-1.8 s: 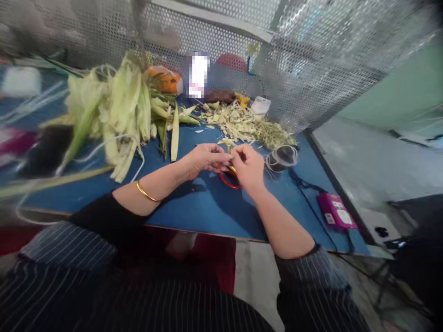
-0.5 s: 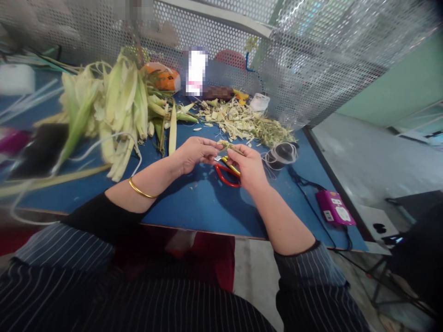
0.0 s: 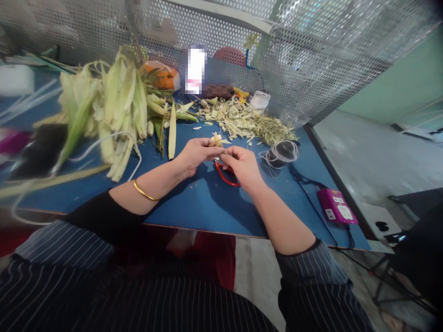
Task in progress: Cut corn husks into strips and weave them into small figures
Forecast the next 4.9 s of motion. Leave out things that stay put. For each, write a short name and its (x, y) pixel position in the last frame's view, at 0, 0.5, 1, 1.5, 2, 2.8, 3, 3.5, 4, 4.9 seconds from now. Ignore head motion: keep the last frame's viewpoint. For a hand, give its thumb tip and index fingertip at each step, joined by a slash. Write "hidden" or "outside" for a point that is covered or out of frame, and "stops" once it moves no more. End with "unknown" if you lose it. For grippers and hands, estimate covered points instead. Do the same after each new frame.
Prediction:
scissors with red and yellow handles: (225, 169) (225, 169) (225, 169) (225, 169) (225, 169) (225, 169) (224, 162) (220, 151) (243, 146) (235, 162)
small woven husk figure: (218, 143) (219, 144) (217, 141) (218, 142) (222, 153) hidden hidden hidden hidden hidden
left hand: (226, 150)/(222, 150) (224, 151)/(221, 151) (224, 147)/(219, 150) (224, 149)/(218, 154) (219, 162)/(216, 165) (210, 142)/(208, 146) (209, 143)/(208, 148) (184, 108)/(185, 113) (169, 96)/(178, 113) (172, 107)/(178, 114)
right hand: (220, 156)/(224, 160) (219, 157)/(223, 161) (224, 151)/(225, 157) (225, 153)/(227, 157) (219, 154)/(223, 154) (236, 139)/(233, 139) (221, 161)/(225, 157) (234, 165)/(231, 144) (244, 149)/(243, 146) (243, 165)/(236, 161)

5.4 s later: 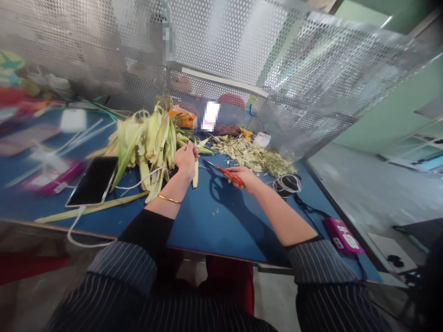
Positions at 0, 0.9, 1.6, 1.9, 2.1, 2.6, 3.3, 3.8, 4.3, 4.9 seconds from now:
scissors with red and yellow handles: (227, 173) (228, 181) (214, 186) (230, 182) (239, 180) (243, 185) stops
pale tapered corn husk: (196, 172) (202, 166) (191, 138) (198, 141) (204, 144) (234, 159) (238, 172) (233, 166) (232, 171) (236, 150)
left hand: (191, 144)/(197, 149) (206, 149)/(199, 158) (195, 144)/(192, 145) (198, 145)/(195, 145) (203, 147)/(202, 146) (232, 170)/(230, 167) (237, 178)/(231, 177) (234, 171)/(226, 171) (233, 169)/(225, 171) (234, 165)/(228, 166)
right hand: (227, 175)/(224, 171) (230, 181)/(227, 181) (219, 184)/(215, 185) unknown

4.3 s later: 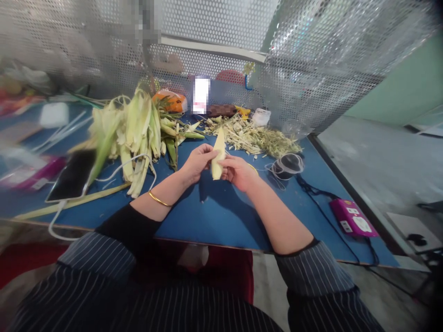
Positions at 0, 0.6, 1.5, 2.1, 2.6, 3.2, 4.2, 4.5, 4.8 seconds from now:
pale tapered corn husk: (219, 154) (221, 130) (224, 134) (256, 139) (241, 138) (226, 116) (208, 158) (199, 153) (195, 147)
pale tapered corn husk: hidden hidden hidden (198, 140) (198, 126) (200, 160) (157, 142) stops
left hand: (221, 151)/(213, 155) (220, 147)/(216, 149) (216, 145)/(220, 154) (204, 146)/(207, 147) (204, 137)/(208, 138) (210, 149)/(212, 151) (217, 157)/(215, 162) (205, 149)/(203, 156) (201, 144)/(200, 152)
right hand: (218, 163)/(218, 160) (224, 159)/(220, 150) (226, 158)/(228, 161) (240, 150)/(234, 147) (223, 156)/(221, 152) (227, 151)/(227, 156) (232, 153)/(230, 156) (242, 174)/(243, 163) (236, 168)/(233, 156)

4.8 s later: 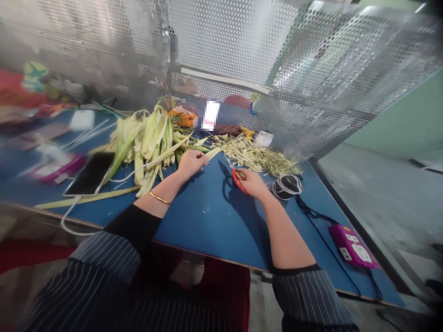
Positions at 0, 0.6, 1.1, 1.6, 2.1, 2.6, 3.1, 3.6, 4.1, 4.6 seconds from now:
scissors with red and yellow handles: (236, 175) (232, 174) (232, 177) (230, 176) (230, 178) (230, 177) (219, 179) (229, 173) (237, 171) (238, 174)
pale tapered corn husk: (202, 160) (202, 157) (205, 160) (205, 160) (204, 161) (205, 161) (182, 157) (187, 160) (189, 160) (193, 164)
left hand: (207, 157)/(206, 164) (208, 155)/(207, 160) (210, 158)/(209, 163) (210, 159)/(209, 164) (210, 160)/(209, 165) (210, 160)/(209, 166) (192, 140)/(194, 144) (196, 143)/(197, 146) (198, 144)/(200, 147) (202, 149)/(204, 153)
right hand: (238, 182)/(236, 171) (225, 179)/(228, 172) (223, 177)/(225, 173) (222, 177)/(222, 176) (222, 178)/(223, 177) (222, 178)/(223, 177) (222, 182)/(222, 175) (230, 175)/(228, 169) (236, 171)/(234, 169) (238, 176)/(235, 171)

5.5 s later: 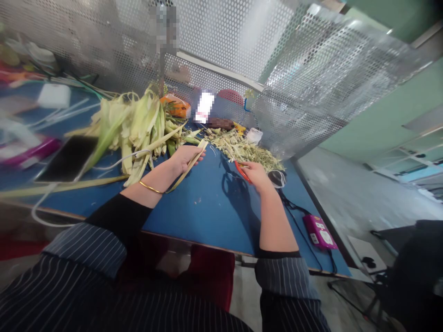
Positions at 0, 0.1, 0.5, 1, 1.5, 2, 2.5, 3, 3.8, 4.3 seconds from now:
scissors with red and yellow handles: (239, 168) (236, 170) (228, 167) (225, 180) stops
pale tapered corn husk: (190, 164) (191, 166) (196, 170) (220, 168) (217, 145) (217, 151) (221, 148) (218, 146) (213, 148) (216, 144)
left hand: (205, 151)/(204, 153) (206, 152)/(206, 154) (211, 156)/(209, 157) (221, 169)/(219, 169) (221, 155)/(217, 159) (217, 161)/(213, 167) (221, 169)/(222, 163) (218, 165)/(213, 159) (219, 168)/(219, 164) (219, 166)/(217, 163)
right hand: (238, 170)/(235, 166) (234, 171)/(231, 167) (228, 168)/(230, 162) (227, 165)/(224, 159) (231, 161)/(232, 162) (222, 167)/(221, 170) (225, 163)/(225, 166) (224, 164)/(223, 166) (220, 165)/(220, 167) (219, 165)/(221, 168)

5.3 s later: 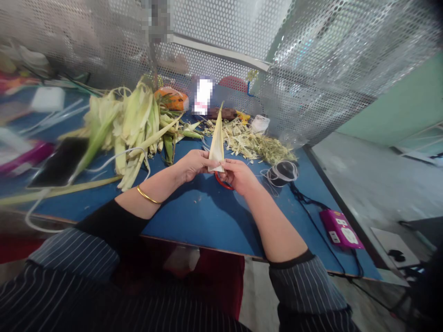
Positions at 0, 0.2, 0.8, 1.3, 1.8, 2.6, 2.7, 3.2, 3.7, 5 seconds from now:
pale tapered corn husk: (217, 144) (216, 144) (220, 140) (219, 148) (216, 144) (214, 148) (214, 149) (218, 158) (215, 161) (203, 160)
narrow corn husk strip: hidden hidden hidden hidden (223, 169) (224, 168) (227, 166) (215, 175) (213, 179) (287, 161)
left hand: (221, 166)/(221, 162) (220, 168)/(220, 164) (218, 166)/(219, 163) (218, 161)/(220, 162) (222, 157)/(219, 160) (221, 155)/(218, 162) (220, 155)/(217, 162) (221, 162)/(221, 169) unknown
right hand: (219, 164)/(220, 166) (217, 165)/(220, 169) (220, 165)/(221, 167) (215, 161)/(222, 170) (220, 164)/(222, 165) (221, 162)/(224, 167) (224, 161)/(228, 168) (221, 156)/(225, 165) (216, 162)/(221, 171) (287, 142)/(286, 152)

